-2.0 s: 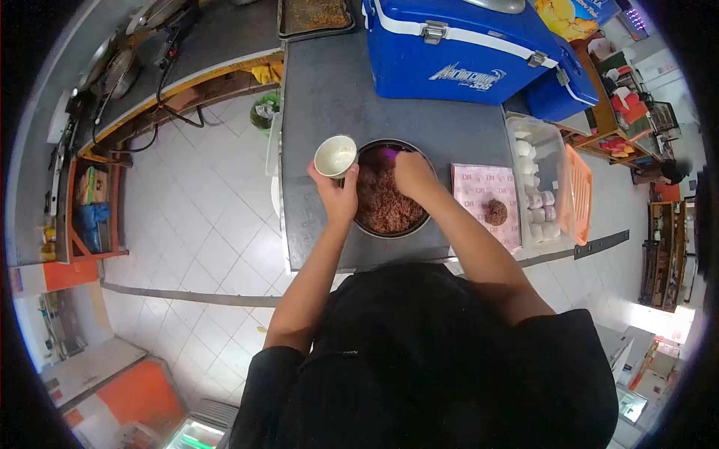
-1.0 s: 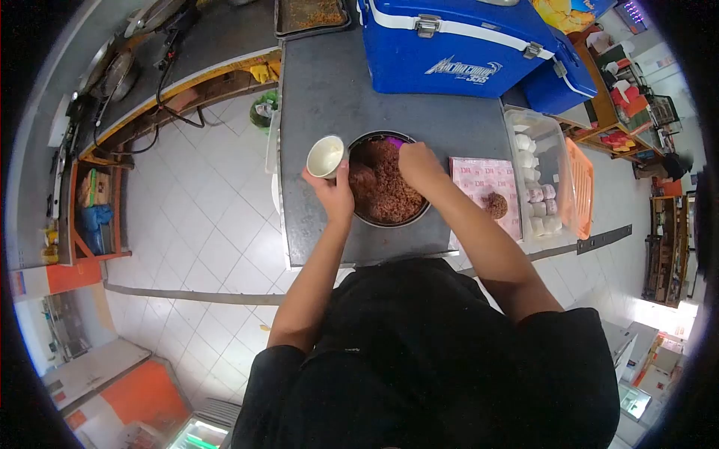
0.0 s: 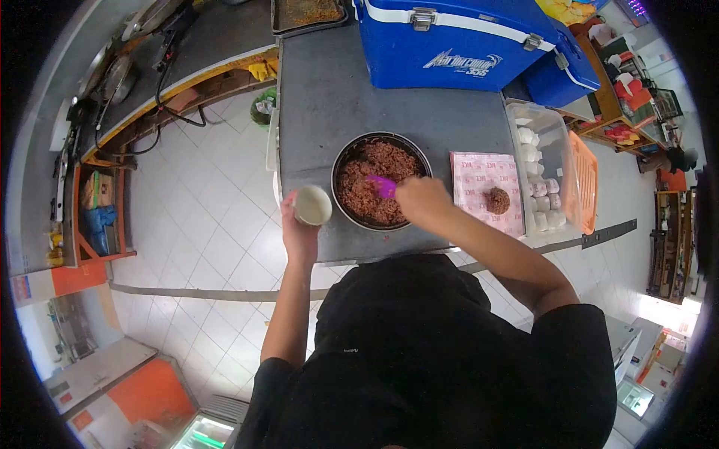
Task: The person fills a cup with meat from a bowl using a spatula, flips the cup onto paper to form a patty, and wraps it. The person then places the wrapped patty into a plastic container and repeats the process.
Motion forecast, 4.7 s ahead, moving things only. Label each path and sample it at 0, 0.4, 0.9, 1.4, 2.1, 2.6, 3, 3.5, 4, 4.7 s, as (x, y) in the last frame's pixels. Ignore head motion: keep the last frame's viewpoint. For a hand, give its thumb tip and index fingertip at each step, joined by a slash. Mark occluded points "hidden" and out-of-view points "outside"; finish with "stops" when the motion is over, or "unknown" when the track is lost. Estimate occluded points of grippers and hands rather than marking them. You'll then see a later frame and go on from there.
small white cup: (311, 207) (332, 222) (368, 182) (361, 187) (316, 198) (327, 200) (345, 191) (344, 202) (407, 265) (419, 229)
purple plastic spatula: (384, 186) (380, 203) (377, 167) (373, 186) (379, 214) (372, 185) (369, 186) (373, 173) (388, 180) (388, 180)
left hand: (292, 204)/(298, 191) (321, 210)/(317, 205) (348, 171)/(372, 163) (341, 175)/(359, 167) (286, 191)/(302, 183) (301, 191)/(313, 186) (323, 181)/(345, 171) (317, 194)/(338, 183) (424, 281)/(396, 255) (515, 237)/(516, 212)
right hand: (406, 200)/(409, 198) (383, 204)/(386, 205) (405, 184)/(409, 181) (397, 194)/(406, 196) (401, 220)/(405, 220) (398, 203)/(395, 193) (393, 202)/(396, 204) (386, 187)/(398, 184) (503, 245)/(501, 230) (519, 198)/(518, 192)

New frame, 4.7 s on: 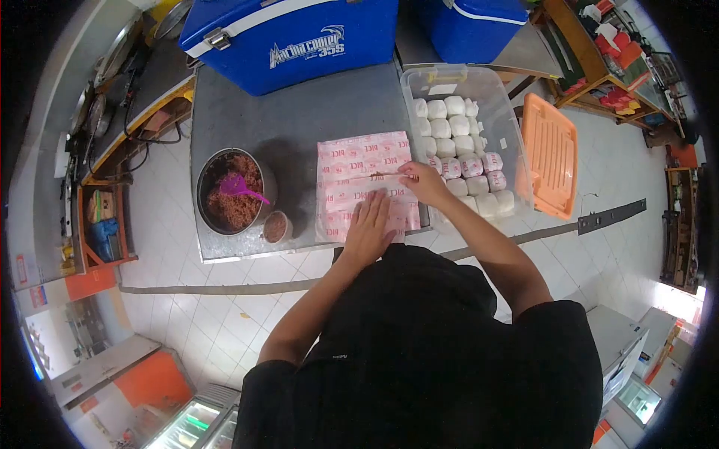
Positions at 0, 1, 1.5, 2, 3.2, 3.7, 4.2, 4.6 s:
pink printed wrapping paper: (365, 175) (362, 174) (368, 186) (378, 193) (380, 190) (384, 159) (443, 172) (438, 191)
left hand: (393, 232)/(387, 201) (405, 210)/(388, 180) (381, 222)/(374, 192) (369, 213)/(381, 195) (363, 186)/(363, 183) (384, 164)/(379, 157) (406, 203)/(399, 168) (360, 217)/(332, 189)
right hand: (400, 182)/(403, 176) (379, 173)/(380, 165) (383, 198)/(385, 189) (392, 211)/(389, 197) (397, 193)/(398, 194) (384, 167)/(391, 162) (443, 180)/(451, 168) (438, 188)/(429, 181)

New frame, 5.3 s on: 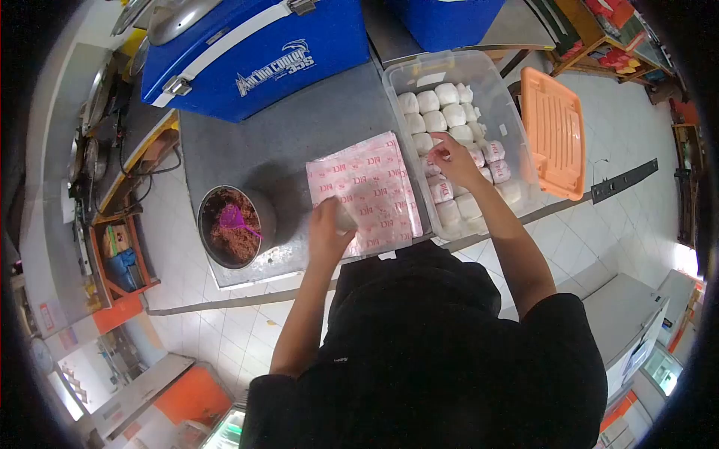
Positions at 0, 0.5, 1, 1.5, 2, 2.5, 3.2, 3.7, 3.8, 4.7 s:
small white cup: (340, 221) (189, 177) (90, 145) (178, 228) (178, 231) (200, 233) (188, 241) (188, 243) stops
purple plastic spatula: (235, 219) (235, 219) (236, 208) (221, 230) (230, 242) (185, 231) (227, 242) (234, 233) (224, 228) (207, 241)
left hand: (353, 231)/(338, 199) (208, 191)/(179, 168) (97, 151)/(89, 123) (182, 230)/(175, 223) (184, 232)/(170, 224) (188, 230)/(200, 218) (182, 241)/(183, 228) (178, 238)/(184, 228) (183, 236)/(191, 230) (183, 244)/(190, 233)
right hand: (431, 157)/(432, 137) (342, 187)/(340, 173) (238, 214)/(247, 205) (229, 245)/(236, 245) (232, 248)/(240, 246) (193, 239)/(191, 229) (236, 256)/(243, 253) (236, 241)/(244, 237) (226, 240)/(232, 233) (214, 258)/(222, 258)

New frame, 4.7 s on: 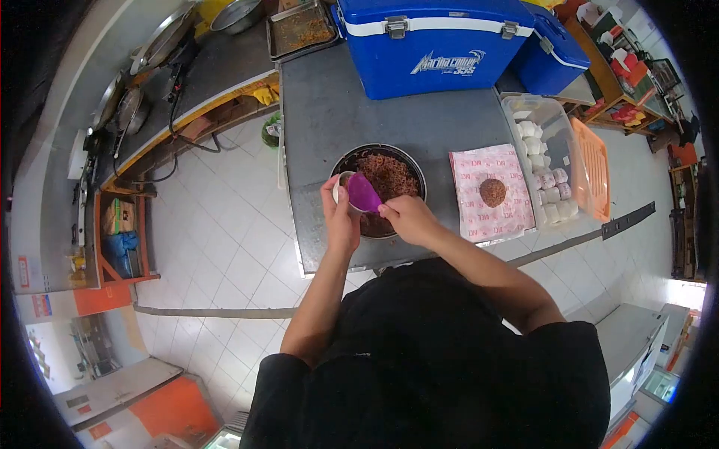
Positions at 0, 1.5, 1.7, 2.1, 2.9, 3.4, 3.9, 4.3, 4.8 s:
small white cup: (348, 193) (438, 234) stops
purple plastic spatula: (364, 194) (368, 179) stops
pink printed wrapping paper: (491, 192) (493, 181) (492, 183) (489, 177) (485, 186) (493, 192) (487, 184) (490, 183) (500, 171)
left hand: (335, 188)/(341, 179) (515, 231)/(514, 206) (510, 221)/(503, 193) (514, 213)/(509, 182) (496, 215)/(489, 193) (485, 213)/(489, 194) (478, 174)/(477, 167) (484, 183)/(481, 179) (518, 167)/(497, 162)
right hand: (382, 211)/(385, 215) (520, 189)/(520, 190) (517, 205)/(518, 207) (506, 160)/(510, 152) (503, 195)/(501, 183) (501, 209)/(506, 189) (505, 174)/(505, 172) (504, 182)/(504, 182) (520, 180)/(522, 173)

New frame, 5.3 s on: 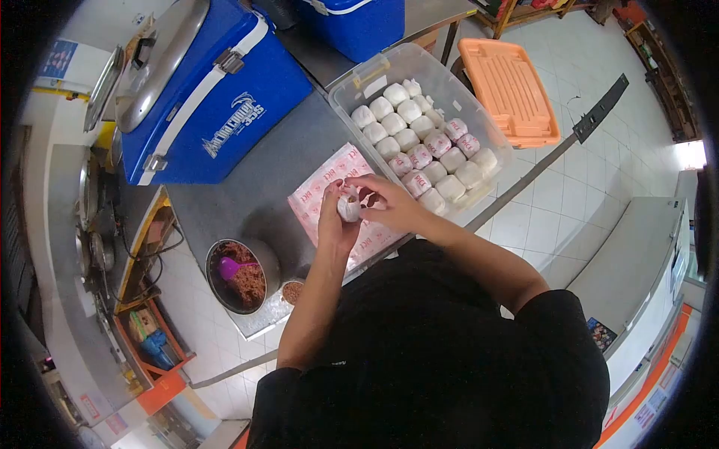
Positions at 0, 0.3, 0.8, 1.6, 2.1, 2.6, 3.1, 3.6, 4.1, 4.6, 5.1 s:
brown meat patty: hidden hidden hidden hidden hidden hidden (319, 219) (339, 204) (334, 208) stops
pink printed wrapping paper: (349, 205) (348, 206) (337, 213) (338, 217) (341, 208) (346, 207) (320, 214) (312, 205) (274, 214) (267, 202) (267, 202)
pink printed wrapping paper: (335, 195) (335, 195) (335, 195) (335, 195) (335, 195) (335, 195) (335, 195) (335, 195) (335, 195) (335, 195) (324, 222)
left hand: (336, 186)/(341, 183) (335, 185)/(340, 191) (312, 193)/(329, 196) (302, 217)/(315, 214) (338, 222)/(322, 216) (331, 212)/(324, 209) (297, 231)/(300, 230) (286, 228)/(291, 225) (235, 245)/(239, 233) (361, 263)/(351, 245) (344, 263)/(345, 260)
right hand: (363, 214)/(348, 186) (355, 215)/(346, 184) (348, 200)/(341, 192) (329, 187)/(332, 190) (352, 188)/(352, 184) (361, 211)/(360, 206) (341, 218)/(335, 209) (354, 206)/(341, 189) (344, 213)/(331, 199) (398, 245)/(382, 229) (388, 228)/(384, 222)

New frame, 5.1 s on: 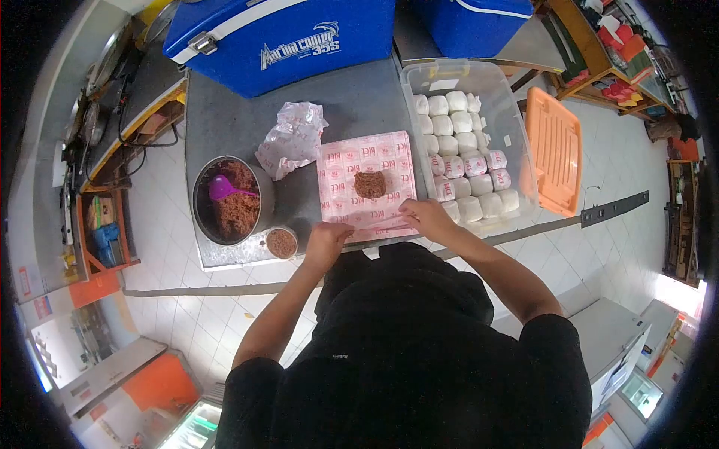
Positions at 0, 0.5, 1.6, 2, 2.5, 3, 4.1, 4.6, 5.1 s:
pink printed wrapping paper: (367, 185) (363, 177) (358, 167) (342, 166) (337, 182) (358, 179) (402, 161) (437, 166) (444, 168)
left hand: (348, 234)/(350, 232) (391, 239)/(391, 214) (389, 213)/(379, 178) (392, 207)/(384, 179) (347, 207)/(330, 183) (348, 209)/(350, 196) (367, 184)/(366, 161) (330, 191)/(316, 182) (411, 195)/(405, 171)
right hand: (406, 219)/(405, 212) (396, 177)/(397, 176) (402, 162)/(390, 156) (372, 169)/(371, 163) (368, 209)/(371, 183) (391, 203)/(390, 188) (380, 176)/(395, 161) (412, 183)/(418, 160) (396, 184)/(422, 162)

